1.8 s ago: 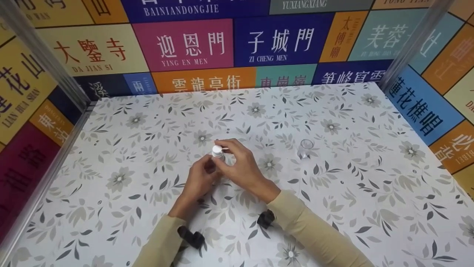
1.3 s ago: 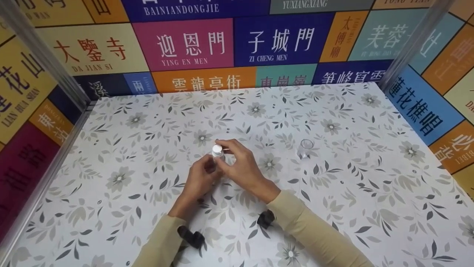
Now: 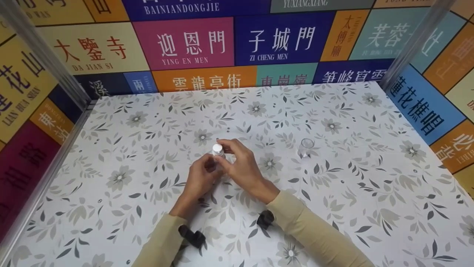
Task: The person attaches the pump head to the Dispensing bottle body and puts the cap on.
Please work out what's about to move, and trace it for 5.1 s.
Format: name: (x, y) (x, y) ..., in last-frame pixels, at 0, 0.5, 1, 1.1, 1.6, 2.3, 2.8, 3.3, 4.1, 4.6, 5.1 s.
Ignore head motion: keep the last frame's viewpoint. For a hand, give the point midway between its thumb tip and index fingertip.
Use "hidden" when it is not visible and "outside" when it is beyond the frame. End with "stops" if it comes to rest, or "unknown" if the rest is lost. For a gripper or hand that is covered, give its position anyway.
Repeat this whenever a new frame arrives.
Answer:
right hand: (221, 146) (220, 147) (220, 147) (220, 147) (220, 147) (242, 145) (270, 139) (295, 135) (308, 137) (309, 141) (308, 142)

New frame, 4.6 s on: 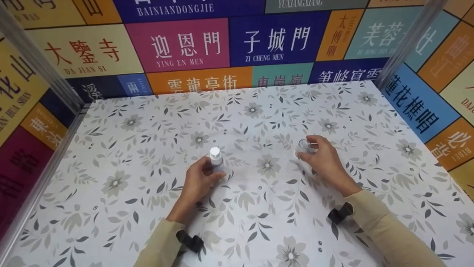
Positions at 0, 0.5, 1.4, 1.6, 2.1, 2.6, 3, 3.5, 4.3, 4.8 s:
clear plastic cap: (304, 148) (304, 147) (302, 147) (302, 147) (300, 147) (303, 145) (302, 146) (298, 145) (288, 144) (277, 146)
right hand: (307, 142) (306, 142) (303, 145) (303, 146) (303, 144) (307, 144) (306, 144) (302, 143) (292, 142) (284, 146)

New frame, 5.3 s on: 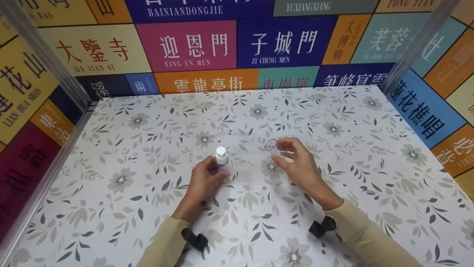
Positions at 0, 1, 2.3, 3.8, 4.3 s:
clear plastic cap: (274, 146) (262, 150) (246, 149) (226, 143) (222, 147)
right hand: (279, 146) (265, 150) (254, 144) (230, 141) (223, 143)

